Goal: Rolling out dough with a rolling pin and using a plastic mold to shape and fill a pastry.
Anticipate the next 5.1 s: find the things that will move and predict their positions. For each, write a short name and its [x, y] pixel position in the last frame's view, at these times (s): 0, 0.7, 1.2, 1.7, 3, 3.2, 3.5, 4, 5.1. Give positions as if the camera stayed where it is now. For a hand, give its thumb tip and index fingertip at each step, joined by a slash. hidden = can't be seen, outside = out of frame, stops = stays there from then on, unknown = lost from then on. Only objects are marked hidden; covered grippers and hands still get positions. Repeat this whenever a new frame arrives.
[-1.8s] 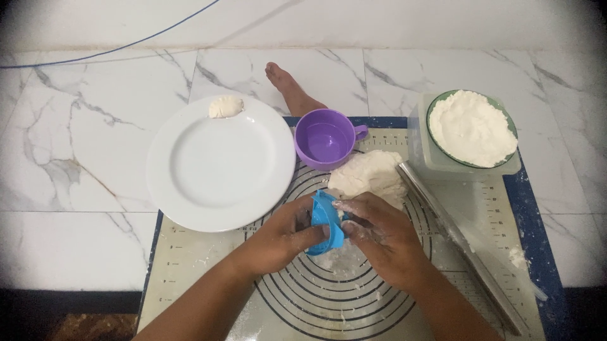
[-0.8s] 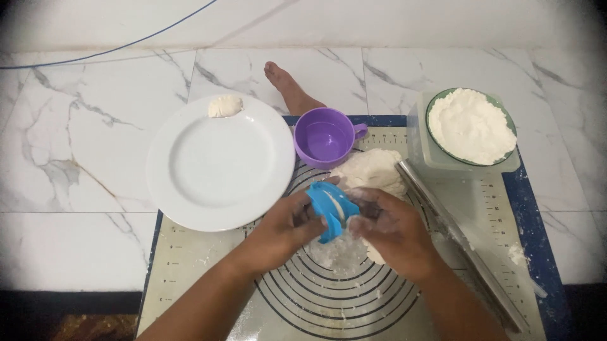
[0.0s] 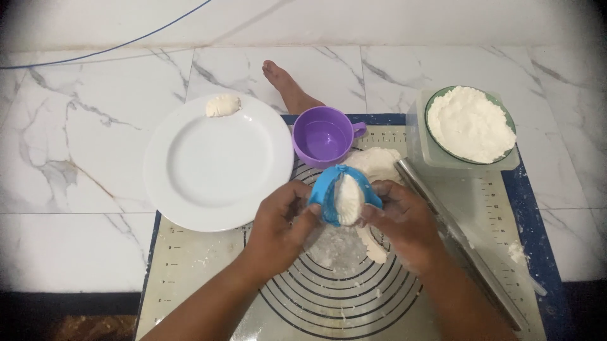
blue plastic pastry mold: [341, 192] [341, 203] [343, 208] [322, 185] [318, 267] stops
crimped half-moon pastry: [348, 200] [361, 196] [362, 199] [383, 193] [355, 208] [347, 210] [326, 194] [180, 121] [178, 127]
left hand: [314, 208]/[318, 204] [334, 230]/[331, 220] [337, 243]/[332, 229] [294, 187]/[308, 187] [337, 228]/[340, 210] [340, 224]/[339, 206] [313, 198]/[313, 186] [172, 123]/[169, 115] [287, 153]/[289, 140]
right hand: [368, 207]/[363, 197] [352, 211]/[368, 179] [357, 214]/[363, 181] [399, 179]/[381, 164] [362, 221]/[365, 197] [359, 218]/[361, 196] [375, 198]/[374, 184] [370, 203]/[364, 190] [331, 216]/[324, 194]

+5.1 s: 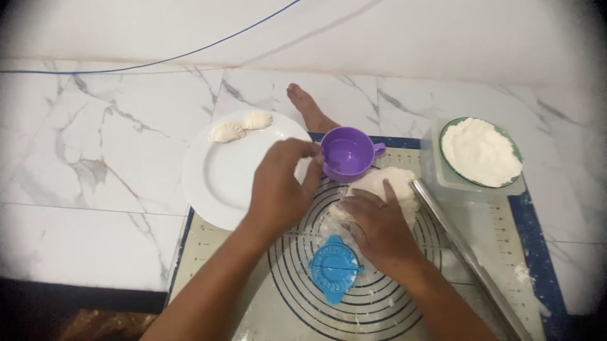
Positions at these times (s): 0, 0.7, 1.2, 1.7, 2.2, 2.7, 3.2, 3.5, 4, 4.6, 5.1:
blue plastic pastry mold: [334, 268] [334, 268] [334, 268] [334, 268] [334, 268] [330, 271] [330, 227] [333, 215] [335, 207] [331, 197] [332, 192]
small piece of dough: [386, 248] [386, 248] [392, 254] [385, 272] [387, 277] [377, 278] [369, 278] [368, 280] [366, 275] [392, 299] [367, 296]
left hand: [316, 161]/[318, 150] [325, 190]/[328, 179] [325, 189]/[326, 179] [325, 190]/[327, 180] [331, 199]/[335, 190] [321, 256]/[330, 233] [317, 223]/[320, 205] [321, 209]/[321, 193] [320, 203]/[322, 183] [318, 192]/[319, 175] [319, 189]/[320, 173]
right hand: [346, 222]/[340, 202] [376, 234]/[380, 193] [390, 265]/[390, 237] [374, 266]/[370, 251] [377, 299]/[400, 247] [369, 279]/[369, 257] [366, 275]/[362, 260] [367, 270]/[368, 266] [360, 262]/[363, 258] [375, 304]/[379, 278] [358, 286]/[361, 287]

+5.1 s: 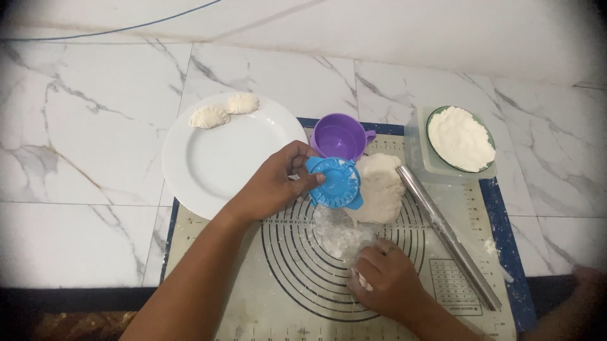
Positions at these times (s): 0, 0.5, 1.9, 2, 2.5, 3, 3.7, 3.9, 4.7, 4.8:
small piece of dough: [363, 279] [384, 248] [415, 255] [412, 274] [351, 295] [428, 262] [340, 257] [371, 243] [387, 275] [373, 302]
right hand: [354, 271]/[358, 271] [365, 244]/[372, 239] [406, 259]/[407, 252] [399, 280]/[404, 254] [343, 309]/[341, 304] [413, 266]/[417, 246] [332, 258]/[329, 244] [358, 245]/[352, 234] [374, 285]/[371, 276] [353, 304]/[357, 301]

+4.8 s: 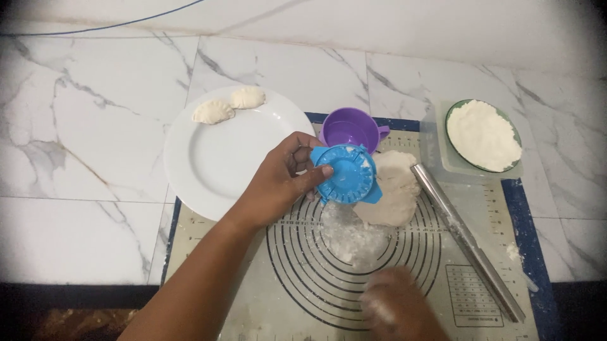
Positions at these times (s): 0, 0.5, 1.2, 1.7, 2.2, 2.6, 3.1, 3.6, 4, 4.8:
small piece of dough: [381, 309] [379, 287] [376, 257] [365, 259] [366, 261] [372, 267] [383, 237] [347, 262] [340, 249] [366, 276]
right hand: [361, 310]/[364, 308] [362, 249]/[360, 223] [362, 263]/[362, 236] [358, 258]/[355, 243] [360, 253]/[361, 253] [362, 254]/[363, 249] [378, 250]/[382, 216] [339, 252]/[339, 248] [336, 240]/[337, 234] [343, 281]/[346, 268]

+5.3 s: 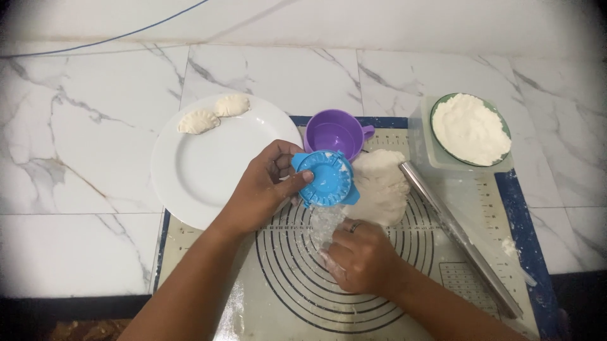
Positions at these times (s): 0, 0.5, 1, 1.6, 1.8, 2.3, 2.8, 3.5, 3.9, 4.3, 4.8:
blue plastic pastry mold: [324, 178] [318, 193] [325, 182] [323, 192] [317, 191] [320, 182] [326, 198] [326, 185] [320, 187] [309, 239] [306, 239]
small piece of dough: [335, 266] [378, 257] [346, 278] [357, 246] [368, 258] [330, 297] [360, 256] [339, 295] [332, 272] [389, 286] [365, 295]
left hand: [309, 176]/[306, 160] [309, 184]/[307, 165] [311, 180]/[309, 162] [309, 182]/[307, 165] [308, 182]/[306, 164] [310, 179]/[308, 161] [309, 183]/[307, 168] [308, 178]/[305, 161] [300, 177]/[299, 161] [305, 219]/[311, 202] [301, 223]/[311, 198]
right hand: [324, 251]/[328, 253] [378, 270]/[371, 235] [332, 266]/[331, 260] [338, 251]/[342, 234] [374, 278]/[361, 241] [317, 287]/[316, 279] [343, 261]/[351, 262] [322, 283]/[332, 279] [325, 263]/[323, 262] [371, 302]/[377, 260] [354, 282]/[357, 282]

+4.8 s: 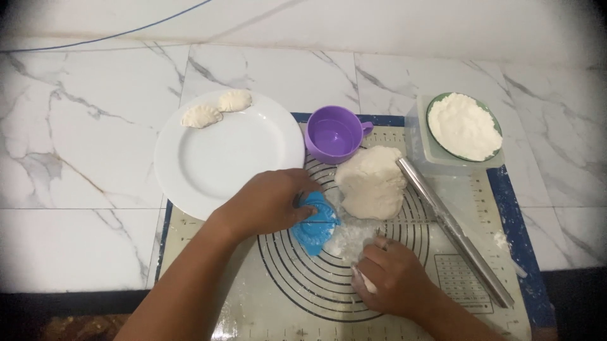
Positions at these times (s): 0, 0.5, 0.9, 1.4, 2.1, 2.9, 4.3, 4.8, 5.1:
blue plastic pastry mold: [314, 223] [320, 222] [329, 218] [360, 203] stops
small piece of dough: [367, 281] [405, 222] [400, 192] [381, 211] [379, 200] [330, 171] [323, 182] [318, 177] [327, 157]
left hand: [306, 214]/[316, 190] [320, 192]/[333, 171] [320, 181]/[332, 167] [369, 216]/[380, 190] [390, 214]/[384, 164] [327, 169]/[334, 153] [341, 166]/[334, 163] [337, 167]/[332, 163] [319, 145]/[332, 137]
right hand: [356, 270]/[359, 269] [405, 212]/[423, 232] [412, 169]/[398, 168] [381, 180]/[377, 193] [425, 167]/[369, 160] [452, 151]/[397, 137] [439, 153]/[390, 156] [434, 156]/[386, 158] [433, 157]/[386, 158]

